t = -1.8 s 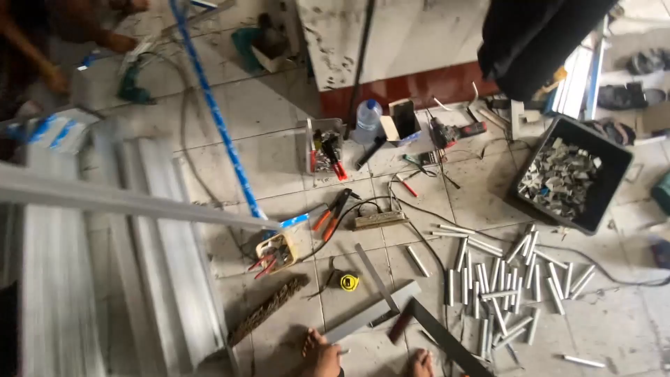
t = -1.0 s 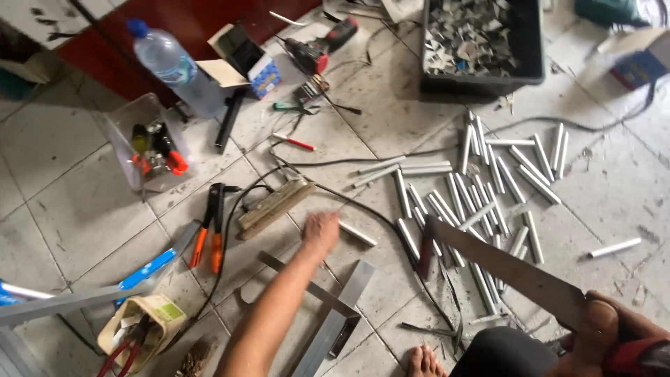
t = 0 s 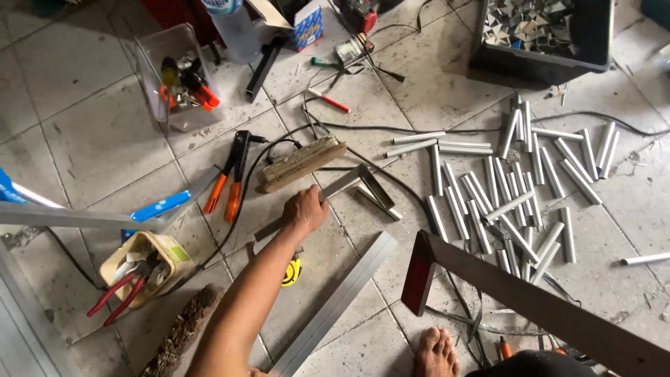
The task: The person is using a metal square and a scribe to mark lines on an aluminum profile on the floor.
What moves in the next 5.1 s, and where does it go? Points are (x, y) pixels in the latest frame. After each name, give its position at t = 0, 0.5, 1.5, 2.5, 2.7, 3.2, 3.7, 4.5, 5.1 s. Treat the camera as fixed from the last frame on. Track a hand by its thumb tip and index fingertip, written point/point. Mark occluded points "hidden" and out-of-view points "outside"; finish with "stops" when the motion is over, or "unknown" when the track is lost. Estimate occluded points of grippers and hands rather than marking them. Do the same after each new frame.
large try square with red stock: (502, 289) (518, 303) (332, 203) (359, 226) stops
all-metal try square: (333, 190) (345, 192) (354, 278) stops
red utility knife: hidden hidden (497, 147) (491, 134) (496, 134) (526, 135) (614, 137) outside (641, 263)
dark pencil: (335, 169) (335, 169) (335, 169) (354, 171) (358, 170) (386, 155) (434, 61) (469, 177) (516, 203)
left hand: (325, 200)/(318, 198) (351, 197)/(344, 188) (340, 233)/(336, 248) (342, 188)/(345, 171) (350, 176)/(349, 170) (355, 151)/(357, 145) (453, 70)/(467, 63) (521, 232)/(518, 220) (584, 269)/(575, 187)
right hand: (424, 334)/(435, 328) (424, 344)/(438, 330) (482, 170)/(482, 171) (475, 157)/(476, 153) (479, 155)/(482, 155) (501, 156)/(508, 151) (600, 140)/(590, 150) (639, 298)/(655, 255) (599, 267)/(653, 219)

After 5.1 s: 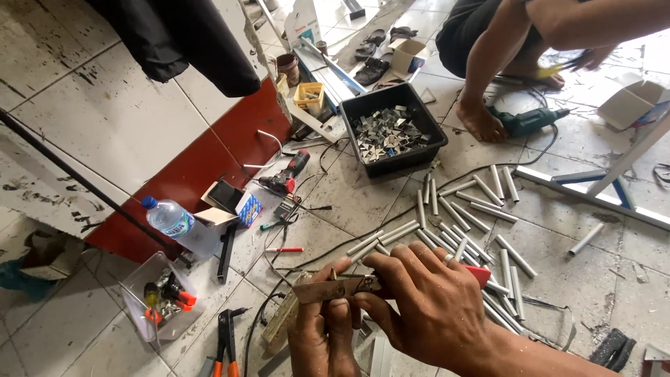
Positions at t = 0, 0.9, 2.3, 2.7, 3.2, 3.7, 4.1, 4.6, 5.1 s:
dark pencil: (334, 280) (359, 287) (375, 287) (388, 288) (383, 277) (376, 289) (361, 277) (360, 293) (353, 282)
left hand: (336, 300)/(346, 262) (345, 300)/(356, 300) (348, 302)/(356, 302) (347, 296)/(357, 295) (344, 300)/(353, 285) (346, 296)/(351, 294) (347, 293)/(364, 280) (348, 293)/(356, 301) (345, 297)/(351, 289)
right hand: (358, 294)/(370, 262) (364, 295)/(382, 269) (362, 298)/(384, 272) (365, 293)/(387, 268) (362, 299)/(377, 269) (366, 290)/(382, 266) (360, 293)/(379, 271) (361, 293)/(382, 268) (362, 298)/(382, 273)

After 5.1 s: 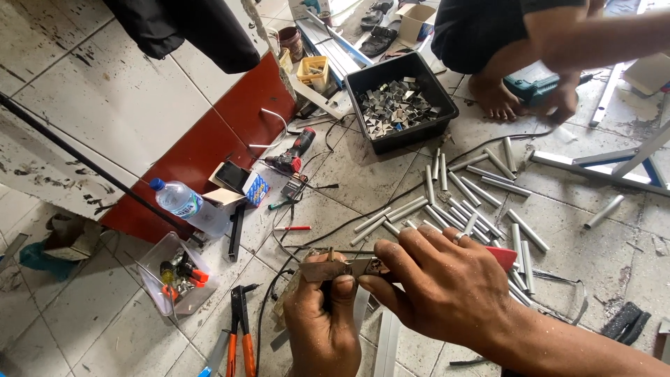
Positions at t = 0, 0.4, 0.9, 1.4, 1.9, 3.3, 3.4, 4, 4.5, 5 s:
red utility knife: (379, 267) (382, 263) (375, 260) (388, 294) (400, 311) stops
dark pencil: (330, 262) (337, 264) (333, 254) (357, 306) (369, 308) (377, 316) (377, 317) (375, 325) stops
left hand: (342, 276)/(350, 267) (347, 274)/(353, 271) (343, 271)/(346, 260) (361, 300)/(368, 296) (374, 318)/(378, 306) (382, 319)/(382, 311) (383, 319)/(382, 312) (384, 316)/(386, 321) (381, 319)/(381, 316) (383, 318)/(385, 326)
right hand: (359, 277)/(381, 251) (362, 272)/(387, 249) (358, 271)/(376, 252) (373, 304)/(390, 296) (386, 323)/(403, 308) (391, 323)/(410, 308) stops

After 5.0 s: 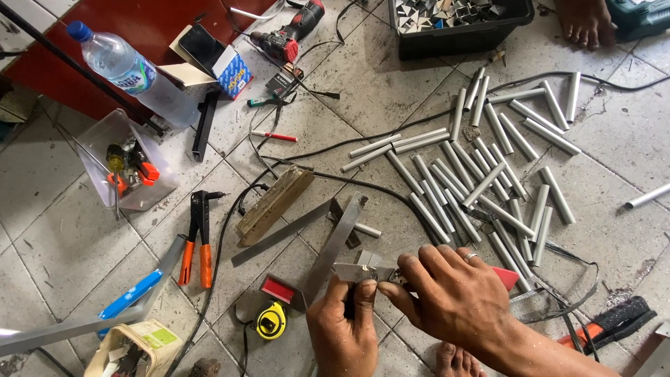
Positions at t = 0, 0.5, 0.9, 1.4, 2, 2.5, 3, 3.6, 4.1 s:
red utility knife: (402, 275) (400, 282) (400, 281) (401, 281) (403, 285) (401, 289) (402, 279) (403, 286) (406, 289)
dark pencil: (353, 291) (356, 283) (353, 292) (356, 279) (356, 290) (358, 283) (351, 293) (355, 277) (357, 281)
left hand: (370, 284)/(369, 290) (365, 288)/(368, 276) (368, 287)/(366, 285) (368, 286)/(375, 280) (367, 292)/(369, 290) (366, 296)/(370, 282) (369, 285)/(369, 288) (359, 292)/(371, 286) (361, 294)/(367, 300)
right hand: (376, 286)/(410, 271) (376, 292)/(410, 277) (376, 290)/(412, 277) (379, 291)/(410, 277) (379, 295)/(412, 278) (377, 298)/(411, 284) (378, 289)/(408, 271) (381, 295)/(414, 283) (382, 298)/(417, 286)

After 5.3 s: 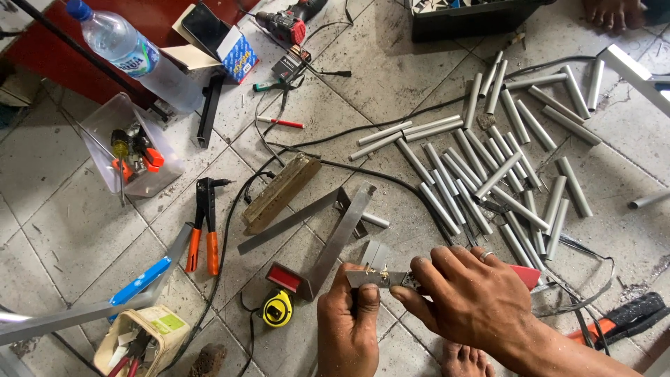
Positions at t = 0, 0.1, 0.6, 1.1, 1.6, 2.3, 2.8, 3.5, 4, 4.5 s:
dark pencil: (359, 285) (358, 286) (360, 281) (367, 277) (362, 293) (368, 275) (372, 279) (372, 279) (362, 292) (369, 276)
left hand: (371, 280)/(375, 293) (369, 281)/(375, 290) (373, 281)/(378, 280) (375, 287)/(383, 288) (374, 284)/(378, 300) (372, 286)/(385, 286) (376, 293)/(387, 283) (376, 286)/(384, 299) (378, 287)/(387, 296) (374, 291)/(384, 291)

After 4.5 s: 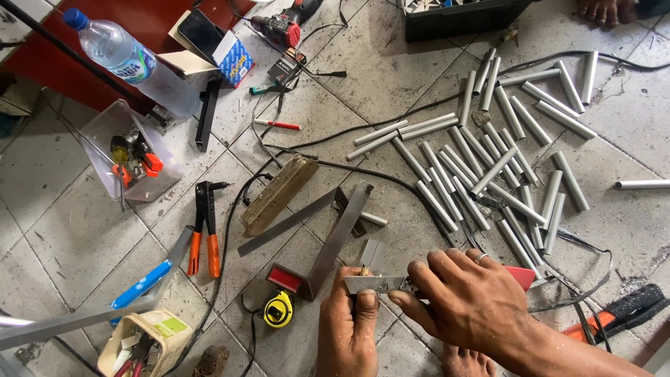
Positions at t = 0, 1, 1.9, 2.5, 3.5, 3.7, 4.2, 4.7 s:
dark pencil: (363, 275) (366, 276) (357, 283) (351, 290) (353, 289) (355, 272) (355, 275) (353, 269)
left hand: (367, 290)/(378, 290) (371, 290)/(390, 284) (364, 281)/(373, 296) (367, 279)/(375, 290) (368, 282)/(371, 293) (365, 287)/(375, 284) (361, 284)/(369, 290) (364, 284)/(368, 281)

